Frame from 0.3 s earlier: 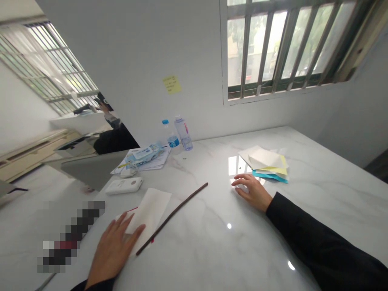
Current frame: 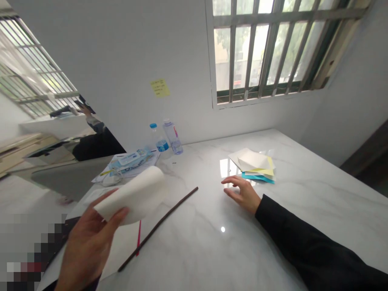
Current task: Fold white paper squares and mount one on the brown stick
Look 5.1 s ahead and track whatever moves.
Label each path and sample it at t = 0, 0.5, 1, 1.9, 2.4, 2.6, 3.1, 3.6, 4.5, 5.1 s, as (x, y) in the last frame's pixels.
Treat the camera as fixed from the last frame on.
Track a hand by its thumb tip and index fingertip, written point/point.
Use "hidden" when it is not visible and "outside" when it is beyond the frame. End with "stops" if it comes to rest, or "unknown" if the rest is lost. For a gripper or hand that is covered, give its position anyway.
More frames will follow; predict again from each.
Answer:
white paper square: (135, 196) (219, 216) (217, 204) (223, 219) (227, 205) (229, 209) (227, 206) (230, 212) stops
left hand: (129, 204)/(121, 189) (207, 207)/(202, 183) (206, 199)/(196, 183) (206, 207)/(211, 188) (212, 212)/(219, 209) (219, 224)/(222, 223) (221, 222)/(225, 225) (224, 221)/(224, 223) (226, 224)/(230, 217) (225, 217)/(228, 213)
right hand: (225, 190)/(222, 185) (227, 187)/(224, 186) (229, 195)/(229, 181) (228, 199)/(230, 201) (233, 186)/(230, 188) (233, 194)/(232, 195) (235, 199)/(225, 190) (235, 200)/(226, 199) (234, 203)/(225, 199) (233, 204)/(225, 201)

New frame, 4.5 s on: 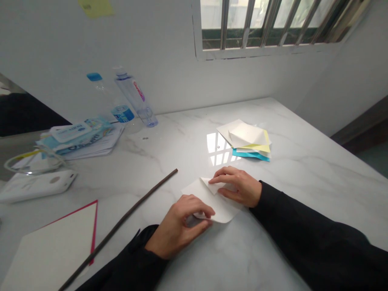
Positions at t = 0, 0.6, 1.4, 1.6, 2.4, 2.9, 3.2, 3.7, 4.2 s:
white paper square: (213, 200) (214, 202) (211, 200) (211, 196) (207, 189) stops
left hand: (210, 218)/(216, 210) (210, 209)/(213, 203) (203, 226)/(215, 212) (204, 218)/(212, 218) (201, 207)/(207, 194) (201, 208)/(211, 202) (203, 209)/(213, 202) (203, 214)/(215, 199) (215, 234)/(220, 210)
right hand: (220, 190)/(209, 185) (219, 190)/(209, 188) (219, 187)/(210, 167) (221, 184)/(212, 163) (218, 205)/(223, 204) (219, 202)/(213, 191) (219, 205)/(215, 198) (219, 205)/(214, 200) (221, 210)/(216, 203)

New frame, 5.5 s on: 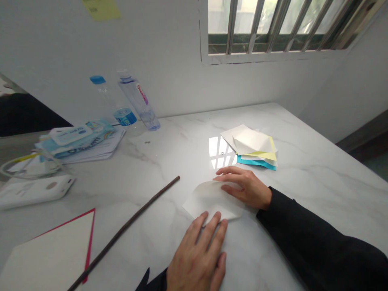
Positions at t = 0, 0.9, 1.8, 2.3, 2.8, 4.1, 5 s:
left hand: (216, 252)/(228, 222) (216, 251)/(230, 222) (216, 249)/(230, 223) (216, 249)/(230, 223) (217, 250)/(231, 222) (218, 241)/(228, 211) (211, 219)/(224, 210)
right hand: (224, 186)/(215, 182) (221, 179)/(213, 176) (220, 179)/(209, 180) (215, 176)/(210, 171) (218, 180)/(209, 182) (223, 186)/(211, 185) (224, 190)/(211, 185)

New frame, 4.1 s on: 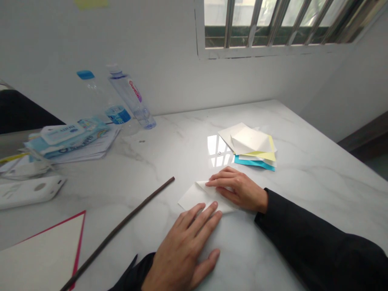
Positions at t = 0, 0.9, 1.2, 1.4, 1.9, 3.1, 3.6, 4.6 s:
white paper square: (207, 199) (207, 202) (207, 202) (208, 204) (212, 212) (212, 241) (215, 240) (215, 241)
left hand: (213, 247)/(223, 215) (205, 223)/(219, 214) (205, 224)/(217, 216) (199, 220)/(216, 214) (212, 235)/(215, 215) (185, 238)/(199, 233) (190, 254)/(205, 243) (195, 263)/(205, 248)
right hand: (218, 189)/(206, 187) (220, 193)/(206, 188) (220, 194)/(205, 191) (220, 193)/(205, 190) (220, 225)/(217, 216) (231, 229)/(222, 217) (228, 231)/(225, 219) (224, 232)/(220, 220)

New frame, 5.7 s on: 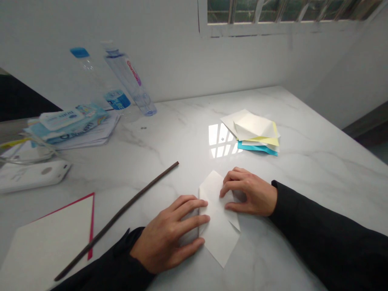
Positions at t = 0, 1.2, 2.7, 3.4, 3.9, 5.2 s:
white paper square: (218, 217) (219, 217) (218, 217) (215, 213) stops
left hand: (199, 234)/(212, 223) (206, 235)/(219, 214) (193, 231)/(219, 214) (197, 223)/(216, 209) (198, 223)/(213, 209) (204, 237)/(211, 211)
right hand: (226, 209)/(222, 200) (226, 185)/(219, 173) (239, 213)/(227, 217) (241, 223)/(227, 221) (233, 219)/(219, 211) (233, 217)/(219, 210)

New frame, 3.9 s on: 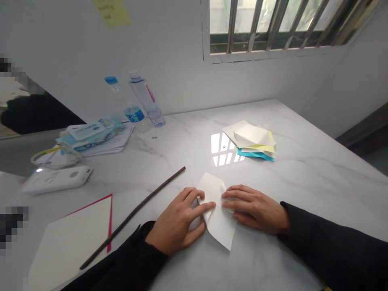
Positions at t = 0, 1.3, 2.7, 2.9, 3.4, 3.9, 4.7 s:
left hand: (203, 220)/(217, 207) (209, 233)/(215, 210) (199, 231)/(219, 206) (197, 229)/(219, 206) (203, 217)/(219, 206) (208, 223)/(217, 206) (202, 227)/(217, 205)
right hand: (234, 216)/(222, 209) (235, 215)/(222, 209) (244, 210)/(228, 211) (239, 215)/(229, 214) (243, 224)/(224, 210) (230, 250)/(220, 209) (236, 218)/(225, 214)

